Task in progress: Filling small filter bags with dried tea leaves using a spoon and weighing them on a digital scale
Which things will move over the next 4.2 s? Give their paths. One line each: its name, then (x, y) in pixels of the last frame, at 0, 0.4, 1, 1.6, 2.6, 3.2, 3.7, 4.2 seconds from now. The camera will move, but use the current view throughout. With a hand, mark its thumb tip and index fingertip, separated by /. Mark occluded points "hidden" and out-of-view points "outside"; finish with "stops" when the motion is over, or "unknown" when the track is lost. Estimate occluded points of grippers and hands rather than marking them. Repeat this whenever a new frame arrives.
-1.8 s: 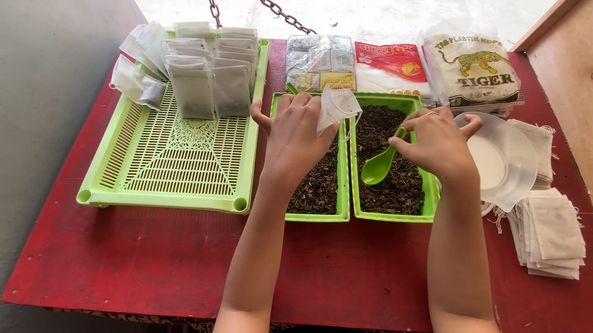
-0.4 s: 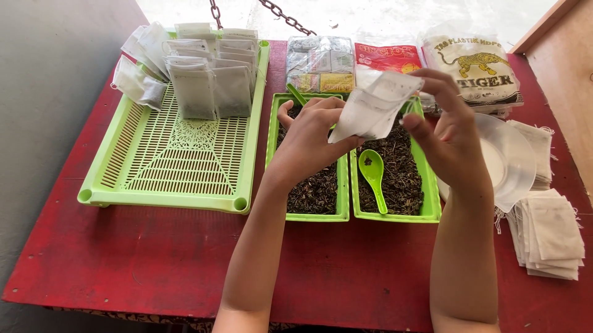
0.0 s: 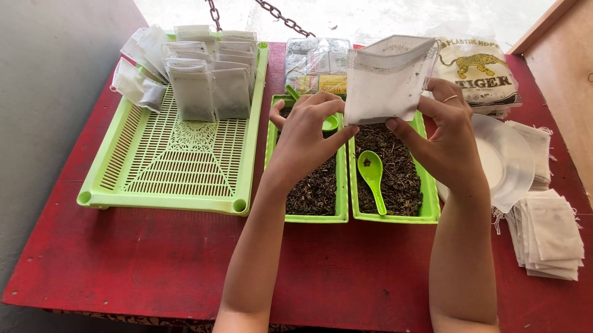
white drawstring filter bag: (387, 81) (383, 95) (372, 96) (380, 112) (369, 148) (368, 141) (350, 124) (361, 136)
left hand: (358, 128)/(350, 120) (365, 133)/(360, 132) (369, 129)/(354, 129) (366, 125)/(361, 119) (364, 128)/(359, 129) (362, 122)/(358, 124) (341, 112)/(338, 110) (356, 123)/(347, 121)
right hand: (387, 122)/(394, 110) (378, 125)/(384, 116) (372, 132)/(374, 128) (382, 121)/(385, 112) (367, 138)/(374, 122) (371, 127)/(387, 121) (384, 123)/(383, 103) (376, 121)/(388, 120)

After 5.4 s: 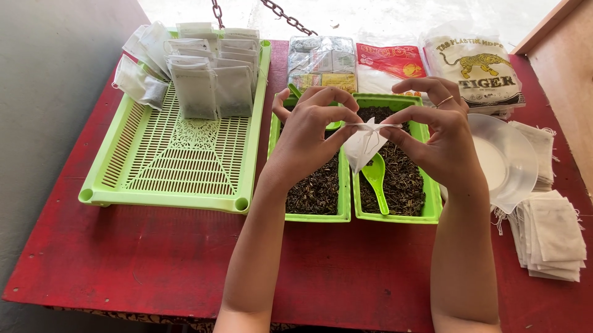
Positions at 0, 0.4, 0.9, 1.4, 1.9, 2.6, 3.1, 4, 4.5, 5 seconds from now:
white drawstring filter bag: (364, 142) (365, 138) (366, 138) (349, 127) (343, 124) (345, 125) (345, 126) (339, 134) (355, 146) (356, 134)
green plastic spoon: (376, 180) (376, 180) (376, 180) (376, 180) (376, 178) (391, 146) (379, 169) (416, 130) (410, 120) hidden
left hand: (360, 128)/(361, 132) (389, 169)/(376, 103) (377, 173)/(375, 115) (333, 145)/(333, 124) (321, 138)/(324, 126) (321, 137)/(325, 125) (324, 136)/(326, 125) (310, 148)/(315, 142) (326, 163)/(326, 165) (354, 152)/(333, 154)
right hand: (380, 130)/(385, 126) (383, 129)/(384, 125) (392, 137)/(393, 132) (383, 146)/(386, 111) (375, 198)/(398, 195) (409, 139)/(416, 136) (379, 157)/(385, 153) (443, 104)/(446, 104) (439, 96)/(444, 109) (434, 146)/(438, 133)

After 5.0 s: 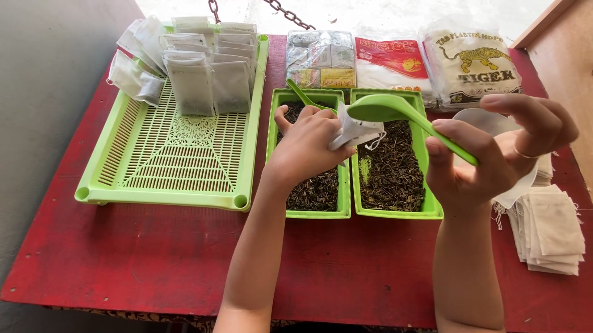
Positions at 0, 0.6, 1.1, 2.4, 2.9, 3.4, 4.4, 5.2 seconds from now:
white drawstring filter bag: (355, 130) (340, 120) (346, 123) (368, 110) (389, 81) (391, 88) (385, 108) (387, 121)
green plastic spoon: (409, 115) (387, 161) (370, 183) stops
left hand: (353, 149)/(332, 150) (338, 140)/(320, 141) (341, 141)/(325, 142) (366, 151)/(363, 118) (363, 130)/(359, 120) (368, 132)/(367, 125) (369, 127)/(366, 121) (375, 150)/(371, 135)
right hand: (435, 141)/(438, 128) (391, 133)/(405, 138) (410, 166)/(432, 181) (376, 132)/(377, 117) (377, 125)/(385, 118) (374, 133)/(384, 122) (375, 127)/(376, 116) (364, 138)/(382, 103)

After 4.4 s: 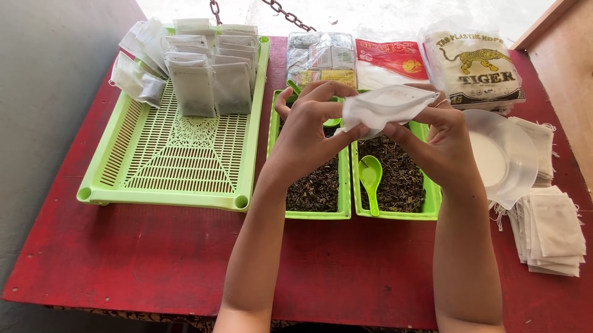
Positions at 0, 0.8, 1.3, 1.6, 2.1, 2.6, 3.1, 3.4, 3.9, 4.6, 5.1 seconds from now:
white drawstring filter bag: (385, 108) (387, 122) (379, 105) (382, 112) (386, 129) (381, 129) (375, 138) (382, 136) (362, 125) (365, 131) (370, 132)
left hand: (370, 127)/(366, 121) (375, 151)/(372, 136) (373, 138)/(368, 135) (369, 132)/(363, 126) (367, 141)/(366, 135) (378, 143)/(373, 113) (366, 129)/(368, 119) (375, 138)/(351, 122) (354, 115)/(347, 109) (361, 119)/(350, 120) (395, 171)/(383, 92)
right hand: (376, 128)/(377, 116) (365, 138)/(382, 104) (359, 125)/(369, 131) (373, 120)/(373, 118) (395, 117)/(394, 112) (389, 120)/(395, 116) (378, 124)/(384, 118) (376, 124)/(392, 119) (405, 110)/(375, 104) (384, 118)/(393, 114) (395, 121)/(396, 112)

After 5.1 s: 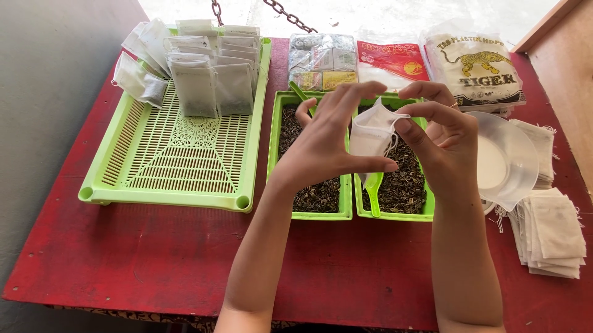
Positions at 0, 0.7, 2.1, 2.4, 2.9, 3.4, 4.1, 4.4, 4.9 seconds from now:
white drawstring filter bag: (373, 132) (350, 120) (350, 124) (351, 124) (352, 125) (351, 125) (352, 125) (348, 126) (353, 142)
green plastic spoon: (372, 186) (372, 186) (388, 145) (383, 148) (389, 146) (384, 136) (396, 141) (413, 127) (420, 118)
left hand: (398, 172)/(386, 93) (333, 137)/(330, 127) (329, 133)/(333, 124) (331, 133)/(335, 125) (331, 138)/(334, 128) (331, 134)/(335, 124) (331, 139)/(335, 130) (327, 142)/(326, 140) (332, 163)/(325, 161)
right hand: (398, 122)/(399, 113) (385, 196)/(373, 184) (385, 151)/(382, 141) (382, 130)/(389, 129) (396, 130)/(405, 124) (390, 120)/(399, 120) (406, 122)/(417, 128) (441, 102)/(447, 105) (473, 89)/(468, 99)

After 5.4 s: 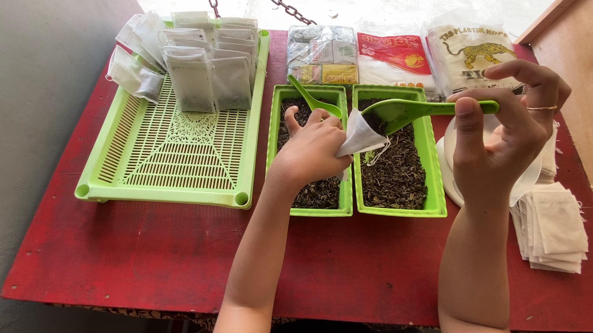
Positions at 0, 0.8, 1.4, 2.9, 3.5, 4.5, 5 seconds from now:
white drawstring filter bag: (359, 137) (358, 136) (347, 119) (378, 99) (390, 81) (385, 115) (371, 107)
green plastic spoon: (417, 111) (420, 112) (398, 140) (387, 164) stops
left hand: (345, 158)/(332, 159) (349, 159)/(332, 157) (341, 142)/(324, 140) (373, 137)/(363, 134) (371, 130)/(367, 129) (381, 126)/(375, 118) (341, 116)/(341, 116)
right hand: (465, 94)/(455, 98) (473, 84)/(463, 110) (414, 112)/(428, 113) (379, 136)/(394, 123) (384, 132)/(387, 111) (377, 122)/(379, 121) (380, 113)/(389, 105)

